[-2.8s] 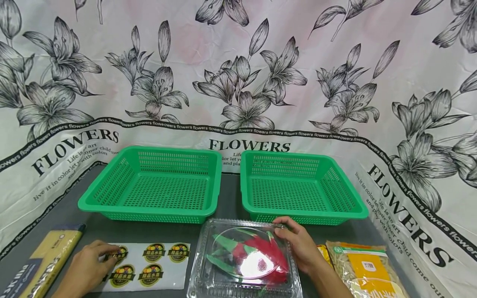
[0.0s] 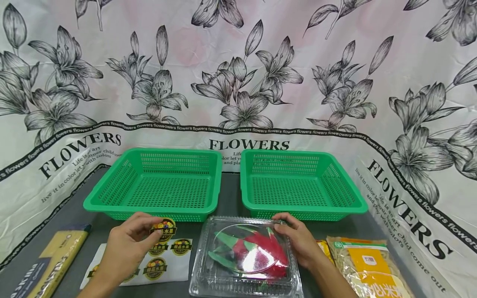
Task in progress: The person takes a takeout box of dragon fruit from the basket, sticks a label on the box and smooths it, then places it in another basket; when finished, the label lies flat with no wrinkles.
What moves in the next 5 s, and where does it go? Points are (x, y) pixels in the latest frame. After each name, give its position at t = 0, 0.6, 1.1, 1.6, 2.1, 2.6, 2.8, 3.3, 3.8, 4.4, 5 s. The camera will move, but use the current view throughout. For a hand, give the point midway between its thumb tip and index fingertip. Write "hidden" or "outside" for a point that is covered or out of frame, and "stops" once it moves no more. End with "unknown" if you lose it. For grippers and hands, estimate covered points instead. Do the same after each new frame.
round black and gold fruit label sticker: (164, 229) (185, 228) (204, 232) (226, 238) (238, 239) (244, 242) stops
left hand: (169, 224) (188, 224) (209, 230) (231, 234) (243, 235) (248, 238) (248, 238) (249, 238) (251, 239) (255, 237) (257, 230)

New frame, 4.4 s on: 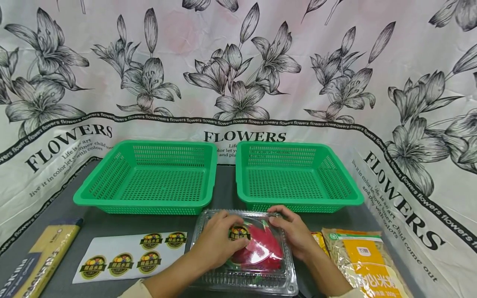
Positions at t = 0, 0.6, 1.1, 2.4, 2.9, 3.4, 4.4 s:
left hand: (250, 231) (252, 224) (249, 222) (237, 227) (248, 224) (242, 218) (235, 221)

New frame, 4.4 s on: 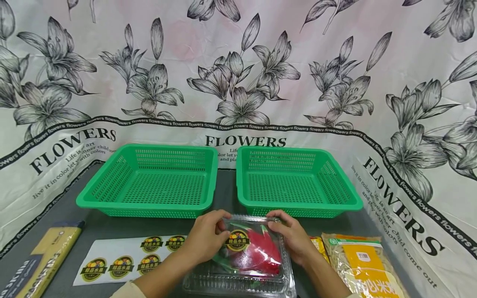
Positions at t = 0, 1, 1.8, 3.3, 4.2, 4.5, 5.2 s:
left hand: (235, 224) (221, 213) (177, 199) (126, 184) (107, 184) stops

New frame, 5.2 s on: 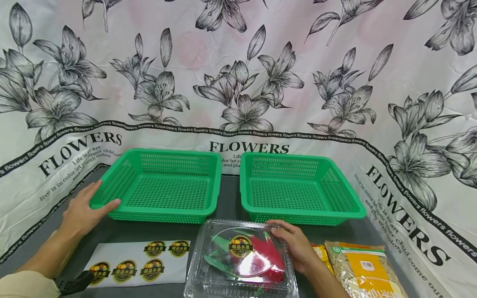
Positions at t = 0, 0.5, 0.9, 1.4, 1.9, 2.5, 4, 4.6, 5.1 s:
clear plastic takeout box with dragon fruit: (241, 259) (241, 259) (241, 260) (242, 257) (244, 260) (245, 261) (215, 189) (193, 173) (180, 166)
round black and gold fruit label sticker: (240, 246) (240, 246) (240, 246) (240, 244) (244, 247) (245, 248) (214, 168) (194, 153) (182, 148)
right hand: (271, 224) (271, 224) (270, 223) (271, 222) (276, 223) (279, 221) (254, 152) (234, 141) (219, 138)

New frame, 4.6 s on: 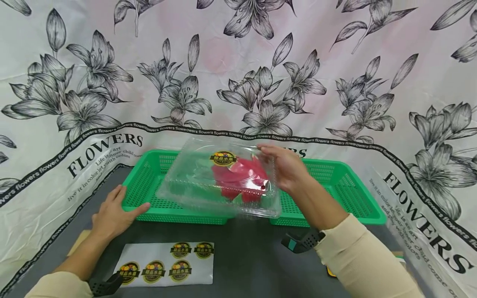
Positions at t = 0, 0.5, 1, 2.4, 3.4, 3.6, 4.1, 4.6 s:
clear plastic takeout box with dragon fruit: (222, 177) (207, 170) (194, 166) (174, 175) (168, 185) stops
round black and gold fruit label sticker: (223, 158) (210, 152) (196, 151) (176, 164) (170, 175) stops
right hand: (262, 147) (247, 143) (233, 142) (208, 153) (201, 162) (201, 162) (202, 164) (205, 161)

